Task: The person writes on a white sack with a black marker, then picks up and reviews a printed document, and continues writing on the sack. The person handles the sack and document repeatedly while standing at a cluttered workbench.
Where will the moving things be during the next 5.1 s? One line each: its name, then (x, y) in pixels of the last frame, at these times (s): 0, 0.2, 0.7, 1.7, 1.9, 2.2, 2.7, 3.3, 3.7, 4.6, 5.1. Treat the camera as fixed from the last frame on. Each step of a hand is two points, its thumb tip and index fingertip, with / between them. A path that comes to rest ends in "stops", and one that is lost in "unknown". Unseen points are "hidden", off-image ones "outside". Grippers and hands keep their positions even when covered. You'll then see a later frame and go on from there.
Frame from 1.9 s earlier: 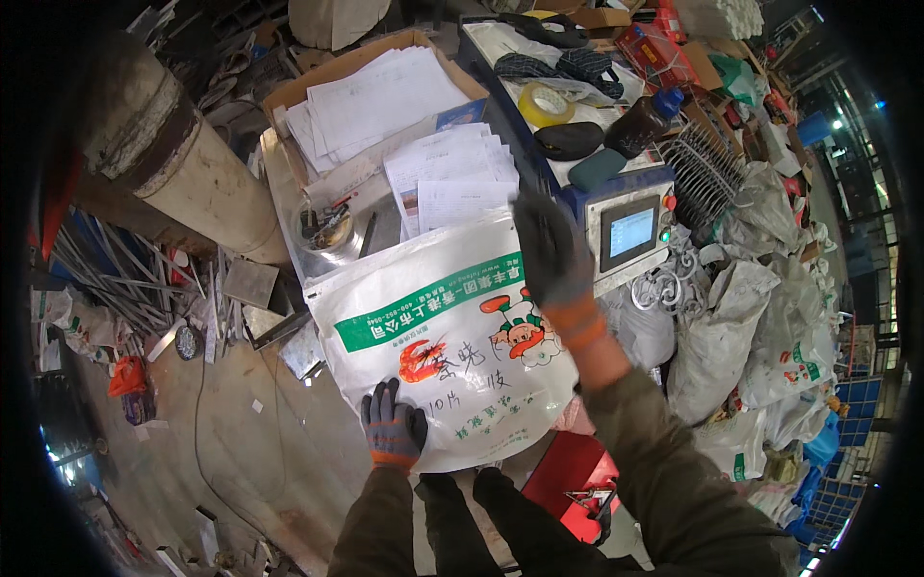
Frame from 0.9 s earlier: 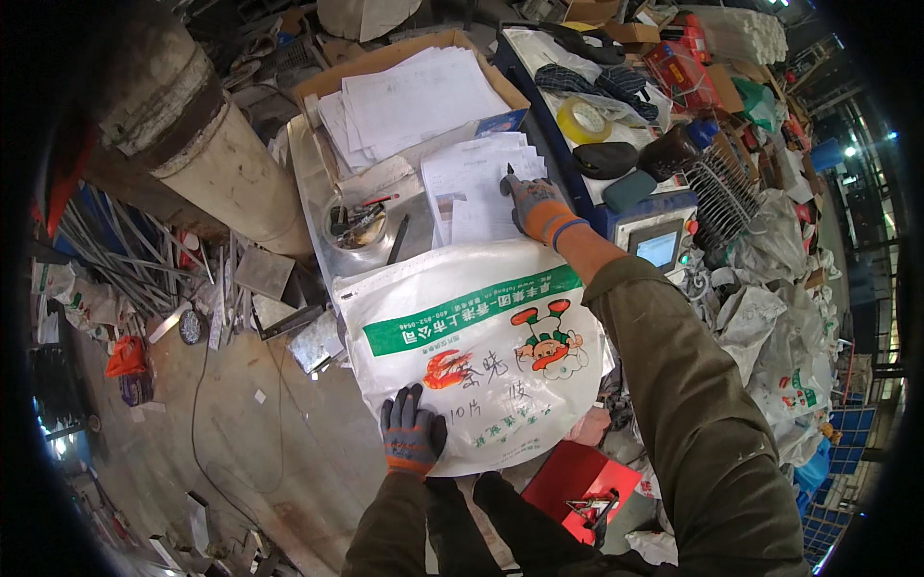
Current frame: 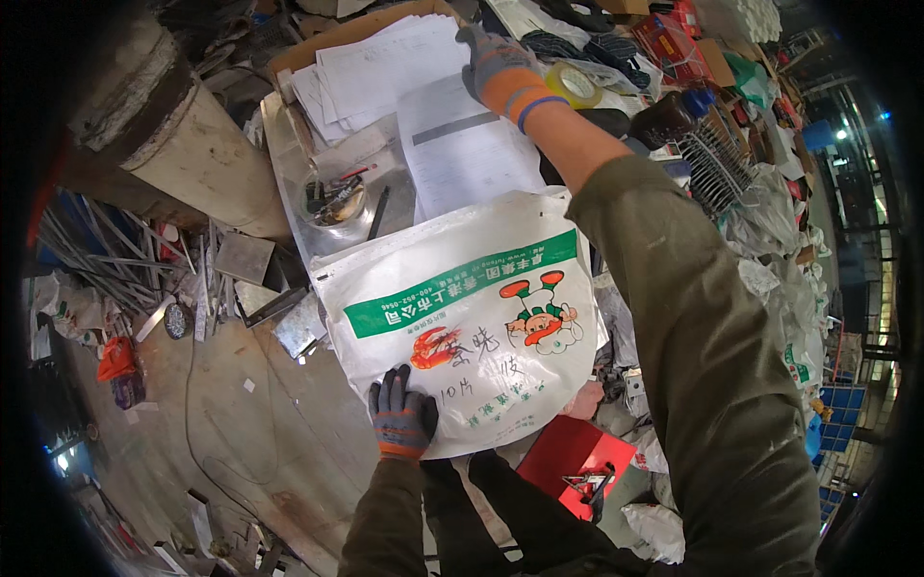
left hand: (430, 401)/(418, 398) (429, 401)/(418, 399) (422, 405)/(411, 403) (421, 410)/(409, 402) (420, 411)/(408, 404) (420, 411)/(408, 405) (423, 414)/(410, 407) (421, 419)/(409, 414) (420, 426)/(406, 412) stops
right hand: (476, 59)/(468, 34) (516, 151)/(527, 115) (513, 350)/(509, 335) (504, 353)/(503, 332) (504, 354)/(502, 333) (503, 355)/(500, 332) (503, 357)/(500, 335) (504, 358)/(497, 336) (502, 366)/(497, 342) stops

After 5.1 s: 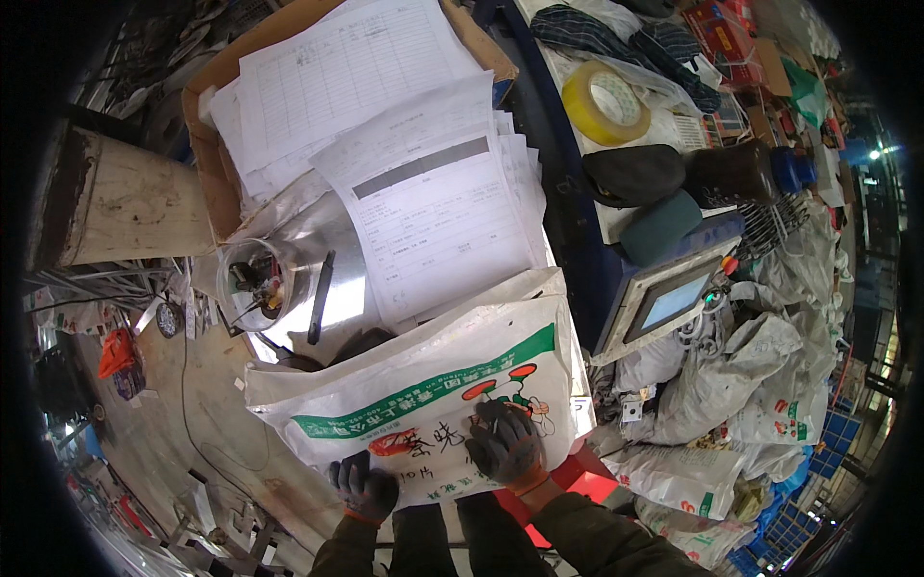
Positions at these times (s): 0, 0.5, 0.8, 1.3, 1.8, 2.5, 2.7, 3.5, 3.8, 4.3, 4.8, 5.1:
black marker: (491, 413) (491, 412) (490, 410) (491, 411) (490, 410) (490, 408) (489, 408) (499, 401) (505, 405) (512, 422) hidden hidden
stapled printed document with dark band: (429, 196) (429, 196) (429, 196) (429, 196) (429, 196) (429, 196) (429, 196) (429, 196) (429, 196) (429, 196) (429, 196) (444, 169)
left hand: (389, 478)/(375, 470) (389, 475)/(375, 472) (389, 476)/(375, 470) (391, 477)/(377, 472) (391, 477)/(377, 473) (388, 473)/(377, 469) (390, 472)/(378, 468) (391, 463)/(379, 460) (392, 460)/(379, 456) stops
right hand: (472, 443)/(470, 425) (473, 441)/(471, 421) (473, 441)/(471, 422) (474, 440)/(470, 422) (474, 440)/(471, 422) (473, 437)/(470, 418) (473, 436)/(471, 416) (466, 432)/(478, 411) (466, 433)/(483, 409) (463, 456)/(484, 430) (487, 208)/(551, 151) (504, 101)/(521, 55)

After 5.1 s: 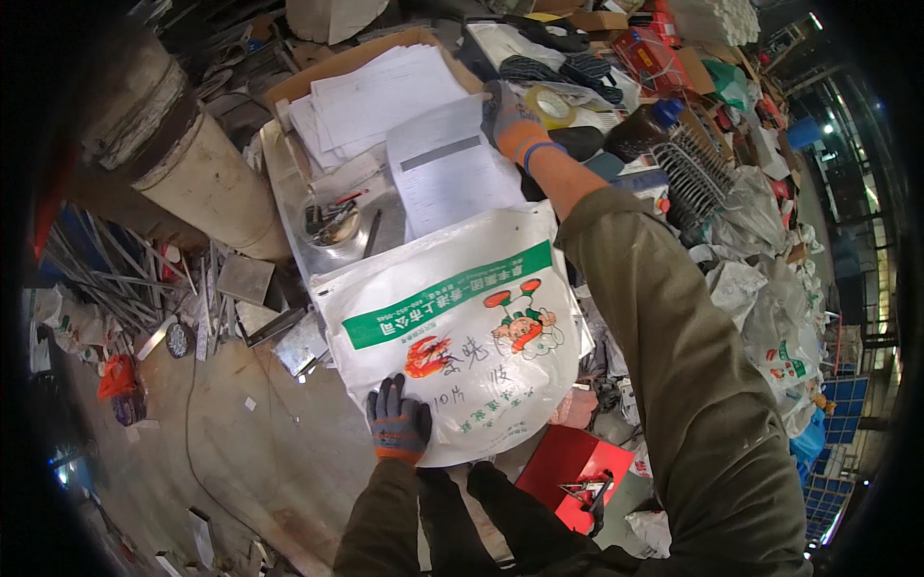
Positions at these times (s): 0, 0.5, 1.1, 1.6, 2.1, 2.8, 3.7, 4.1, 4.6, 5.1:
white printed sack: (452, 330) (454, 334) (434, 384) (387, 424) (377, 434) (365, 430) (344, 484) (327, 474) outside outside
black marker: hidden hidden hidden (475, 201) (462, 200) (484, 199) (483, 395) (479, 556) outside outside
stapled printed document with dark band: (449, 166) (449, 178) (448, 188) (450, 195) (454, 199) (457, 190) (594, 373) (505, 541) outside outside
left hand: (425, 409)/(413, 407) (426, 408)/(414, 403) (429, 429)/(418, 422) (431, 439)/(417, 433) (414, 439)/(409, 433) (403, 450)/(388, 440) (428, 512)/(426, 501) (399, 460)/(410, 448) outside outside
right hand: (486, 117)/(493, 87) (481, 109)/(475, 92) (590, 209)/(598, 188) (465, 258)/(466, 220) (459, 246)/(455, 220) (482, 231)/(477, 211) (619, 417)/(635, 390) (525, 570)/outside outside outside

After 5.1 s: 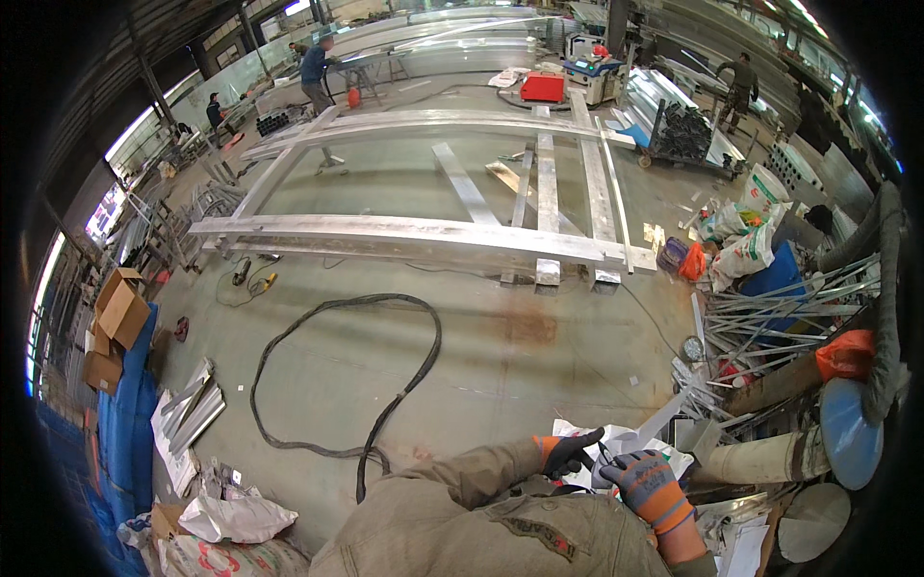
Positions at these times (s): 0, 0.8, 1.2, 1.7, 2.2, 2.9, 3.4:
white printed sack: (606, 453) (630, 477) stops
black marker: (606, 456) (652, 421) hidden hidden hidden hidden hidden
stapled printed document with dark band: (654, 437) (627, 396) (646, 376) (685, 404) (707, 487) (752, 515) (764, 517)
left hand: (586, 458)/(595, 466) (599, 384)/(598, 397) (611, 377)/(617, 380) (640, 399)/(645, 400) (696, 471)/(688, 474) (779, 466)/(775, 466) (793, 420)/(808, 397)
right hand: (616, 480)/(610, 477) (633, 469)/(644, 438) (703, 396)/(706, 377) (724, 420)/(727, 395) (740, 482)/(743, 481) (759, 558)/(763, 561) (753, 573)/(755, 574)

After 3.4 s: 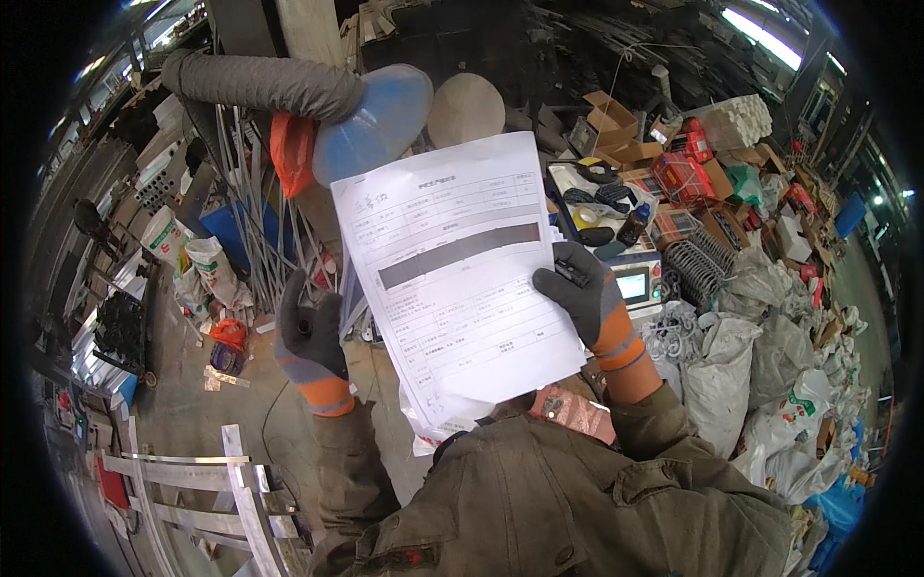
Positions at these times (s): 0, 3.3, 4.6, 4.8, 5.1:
stapled printed document with dark band: (459, 274) (492, 217) (468, 306) (439, 321) (440, 325)
right hand: (535, 278)/(536, 261) (633, 167)/(603, 148) (549, 276)/(531, 244) (514, 293)/(481, 284) (508, 320)/(481, 300)

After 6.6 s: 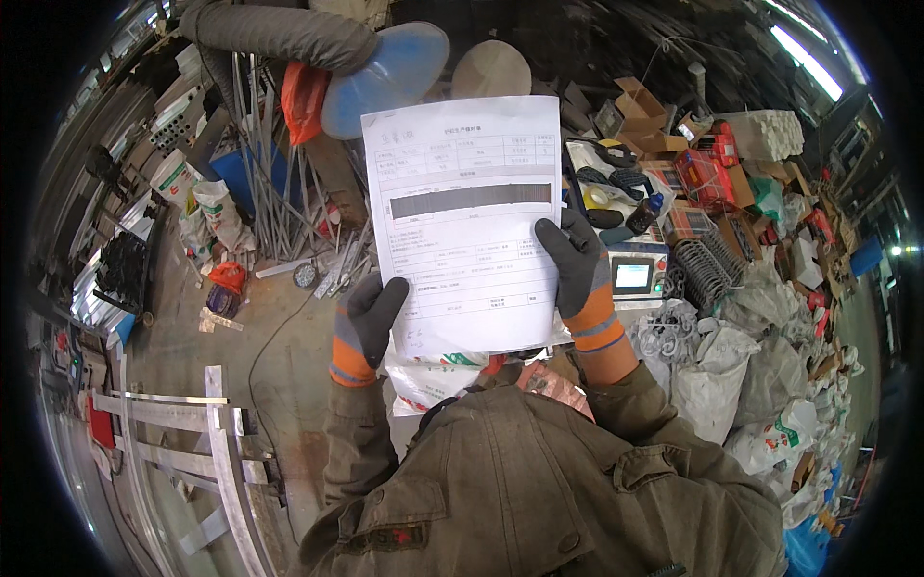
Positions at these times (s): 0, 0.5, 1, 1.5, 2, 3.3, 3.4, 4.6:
stapled printed document with dark band: (466, 225) (469, 224) (468, 229) (478, 224) (489, 227) (476, 215) stops
left hand: (398, 285)/(404, 271) (394, 283)/(400, 283) (398, 281)/(404, 287) (391, 297)/(397, 296) (381, 335)/(391, 319) (430, 277)/(431, 271) stops
right hand: (542, 225)/(536, 215) (552, 226)/(543, 216) (541, 229)/(533, 220) (581, 230)/(574, 219) (614, 238)/(600, 223) (534, 214)/(536, 206) (531, 215)/(532, 208) (541, 218)/(540, 212)

